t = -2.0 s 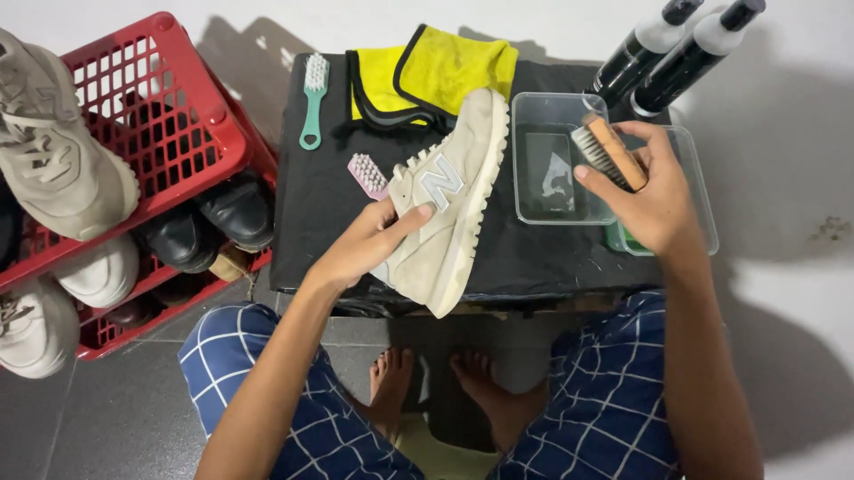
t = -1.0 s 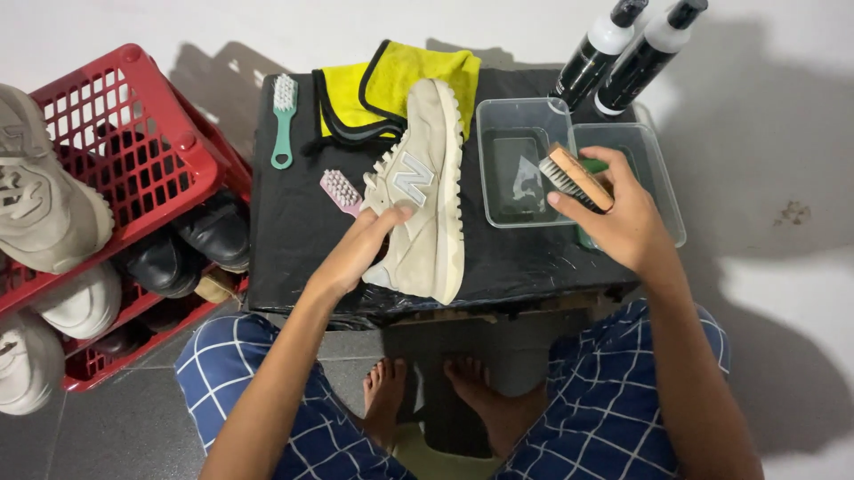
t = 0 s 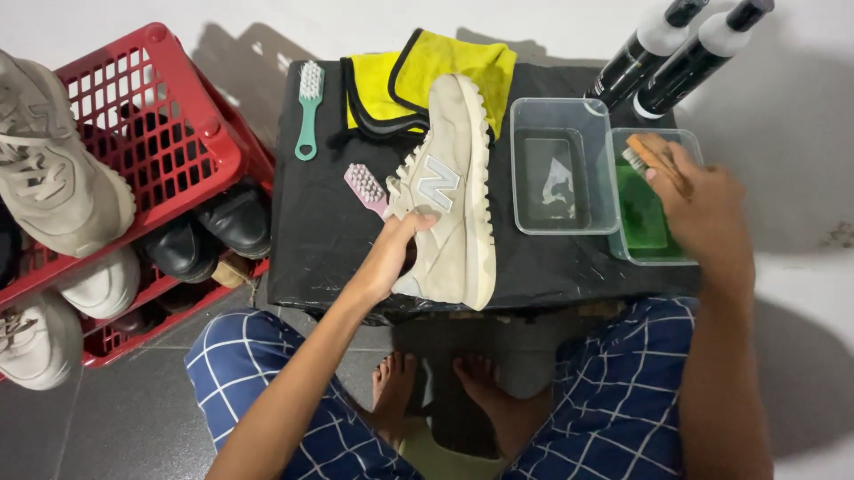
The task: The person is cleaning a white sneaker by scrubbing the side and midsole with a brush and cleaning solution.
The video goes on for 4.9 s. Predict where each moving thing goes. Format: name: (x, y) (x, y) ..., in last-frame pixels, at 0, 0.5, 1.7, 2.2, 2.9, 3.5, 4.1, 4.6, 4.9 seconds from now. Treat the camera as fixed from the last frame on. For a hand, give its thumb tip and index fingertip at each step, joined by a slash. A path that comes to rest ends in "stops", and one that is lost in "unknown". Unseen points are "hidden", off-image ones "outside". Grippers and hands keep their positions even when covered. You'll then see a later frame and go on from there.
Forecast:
wooden shoe brush: (657, 163) (646, 176) (676, 171) (677, 152) (514, 185) (519, 232) (514, 237) (515, 226) (515, 185)
left hand: (429, 217)/(437, 216) (431, 216)/(434, 212) (432, 212)/(434, 205) (432, 214)/(450, 205) (438, 210)/(431, 218) (439, 217)/(434, 218) (436, 217)/(443, 218) (437, 218)/(449, 217) (439, 213)/(454, 211)
right hand: (653, 171)/(669, 139) (639, 188)/(656, 157) (703, 156)/(676, 175) (690, 156)/(665, 140) (499, 201)/(500, 156) (510, 262)/(506, 224) (508, 267)/(503, 232) (511, 255)/(504, 219) (508, 219)/(514, 182)

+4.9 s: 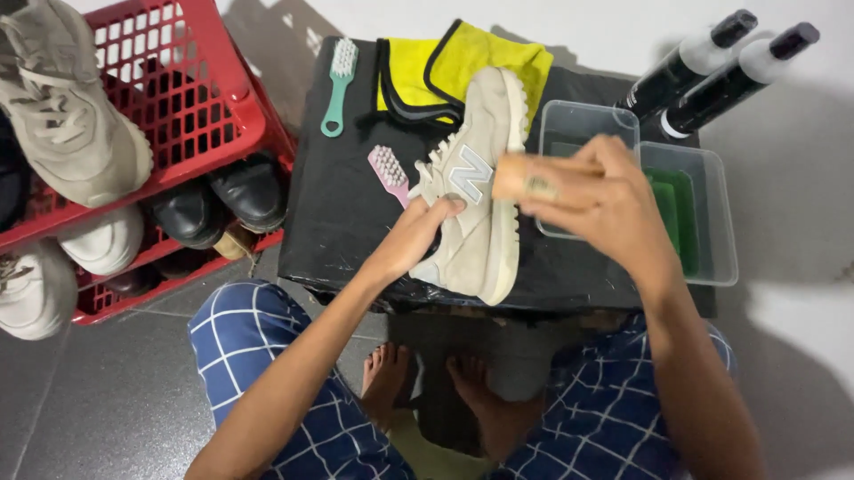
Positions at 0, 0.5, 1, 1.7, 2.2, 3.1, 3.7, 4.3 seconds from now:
wooden shoe brush: (544, 181) (539, 199) (539, 236) (535, 232) (538, 204) (535, 267) (538, 257) (536, 276)
right hand: (533, 215)/(543, 179) (527, 226)/(530, 189) (530, 267)/(523, 225) (524, 263)/(518, 223) (521, 229)/(521, 193) (528, 296)/(513, 257) (529, 285)/(522, 247) (529, 306)/(520, 269)

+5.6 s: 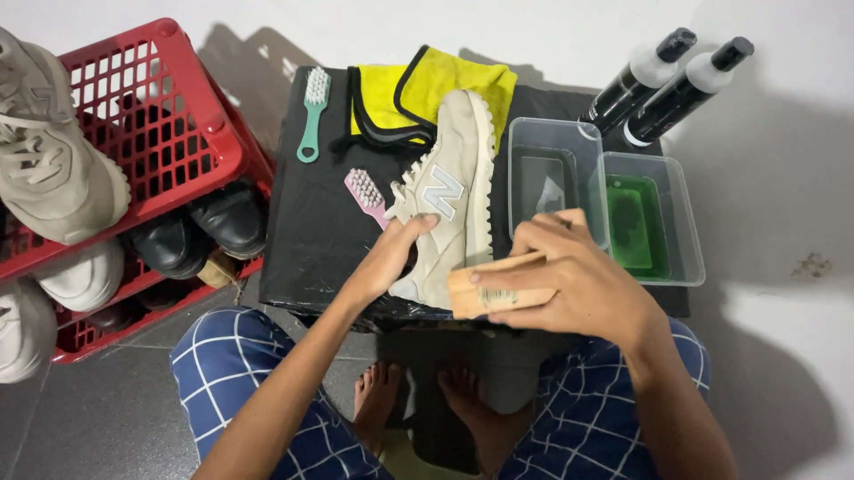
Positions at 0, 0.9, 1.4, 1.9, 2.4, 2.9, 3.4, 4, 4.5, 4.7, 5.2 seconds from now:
wooden shoe brush: (500, 288) (512, 199) (510, 254) (511, 174) (513, 199) (511, 224) (516, 167) (519, 233) (516, 167) (514, 226) (515, 159)
left hand: (435, 222)/(431, 219) (444, 214)/(448, 208) (441, 215)/(446, 209) (438, 216)/(446, 208) (448, 207)/(457, 197) (450, 207)/(458, 200) (440, 216)/(450, 216) (445, 211)/(449, 208) (446, 205)/(450, 199) (446, 211)/(453, 207) (440, 219)/(452, 215)
right hand: (499, 314)/(482, 282) (496, 227)/(503, 193) (504, 283)/(488, 245) (493, 199)/(500, 161) (501, 222)/(503, 192) (502, 249)/(498, 212) (495, 190)/(502, 154) (515, 257)/(501, 213) (493, 190)/(498, 149) (505, 252)/(497, 212) (498, 176)/(503, 140)

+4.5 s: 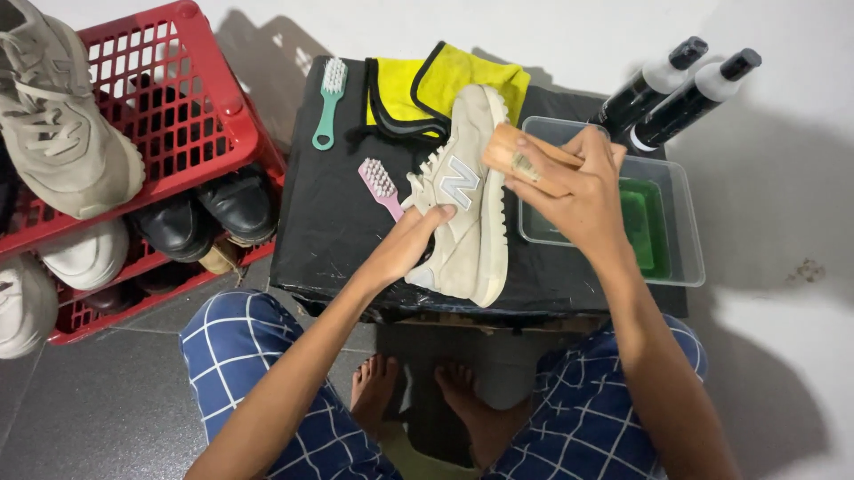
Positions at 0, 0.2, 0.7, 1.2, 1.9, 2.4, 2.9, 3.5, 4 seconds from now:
wooden shoe brush: (532, 161) (528, 218) (531, 154) (522, 206) (518, 172) (537, 196) (527, 205) (530, 220) (543, 200)
left hand: (465, 195)/(465, 192) (462, 202)/(466, 200) (453, 210)/(463, 208) (449, 217)/(464, 218) (447, 214)/(460, 213) (446, 214)/(457, 215) (451, 213)/(460, 223) stops
right hand: (508, 184)/(517, 143) (518, 244)/(513, 204) (513, 170)/(521, 135) (499, 219)/(505, 191) (502, 196)/(506, 150) (521, 223)/(521, 185) (508, 230)/(497, 205) (503, 243)/(504, 202) (512, 223)/(518, 185)

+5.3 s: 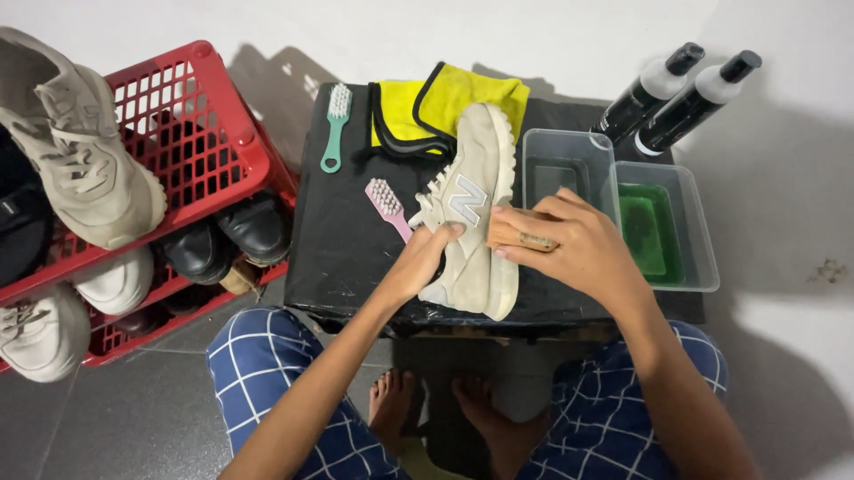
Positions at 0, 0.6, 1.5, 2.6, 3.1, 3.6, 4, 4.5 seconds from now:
wooden shoe brush: (526, 232) (520, 211) (522, 251) (523, 234) (524, 214) (524, 237) (525, 254) (526, 222)
right hand: (497, 248)/(503, 211) (491, 219)/(503, 194) (493, 266)/(500, 240) (501, 259)/(497, 230) (498, 230)/(496, 196) (502, 263)/(501, 232) (502, 277)/(497, 242) (500, 240)/(501, 207)

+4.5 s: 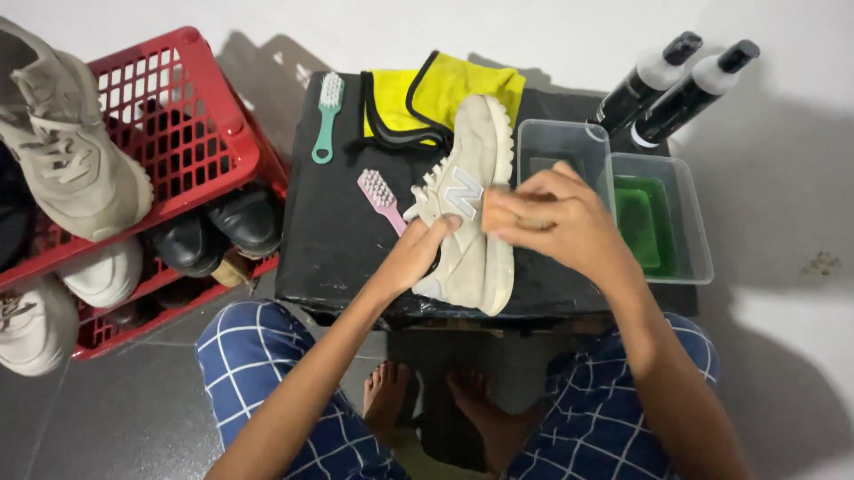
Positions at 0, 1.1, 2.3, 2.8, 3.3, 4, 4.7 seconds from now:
wooden shoe brush: (519, 213) (522, 225) (519, 253) (520, 222) (533, 162) (521, 175) (517, 214)
left hand: (448, 221)/(461, 222) (450, 221)/(463, 227) (451, 225)/(463, 223) (453, 220)/(463, 217) (456, 224)/(459, 215) (488, 192)/(465, 182) (491, 204)/(473, 191)
right hand: (493, 232)/(494, 199) (497, 249)/(508, 226) (497, 275)/(488, 242) (496, 245)/(493, 213) (500, 178)/(518, 156) (491, 192)/(510, 169) (498, 239)/(497, 212)

